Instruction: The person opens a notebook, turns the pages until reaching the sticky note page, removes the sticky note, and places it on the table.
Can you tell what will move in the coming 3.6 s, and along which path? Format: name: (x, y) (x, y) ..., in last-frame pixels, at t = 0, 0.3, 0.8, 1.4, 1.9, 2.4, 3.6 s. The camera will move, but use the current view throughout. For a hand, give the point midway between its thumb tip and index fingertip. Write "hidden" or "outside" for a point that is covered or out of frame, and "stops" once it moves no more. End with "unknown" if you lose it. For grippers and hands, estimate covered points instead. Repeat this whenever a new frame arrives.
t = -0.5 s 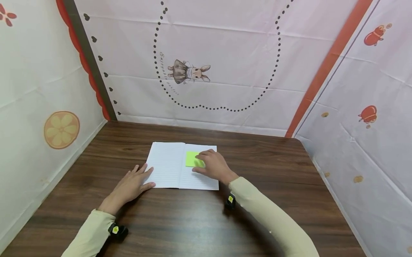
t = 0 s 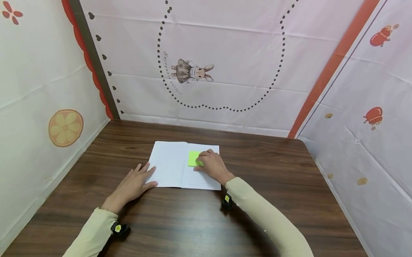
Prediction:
neon green sticky note: (197, 158) (197, 159) (197, 157) (197, 154) (202, 150) (217, 155) (234, 166)
right hand: (192, 166) (193, 166) (194, 164) (197, 159) (205, 155) (222, 155) (232, 168)

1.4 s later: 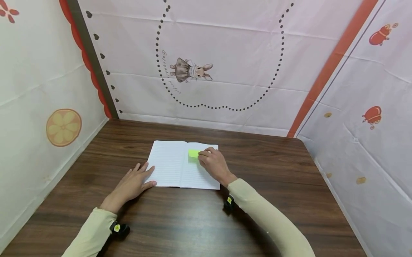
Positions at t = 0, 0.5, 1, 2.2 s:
neon green sticky note: (196, 153) (201, 149) (216, 154) (233, 165)
right hand: (196, 159) (204, 155) (220, 154) (231, 167)

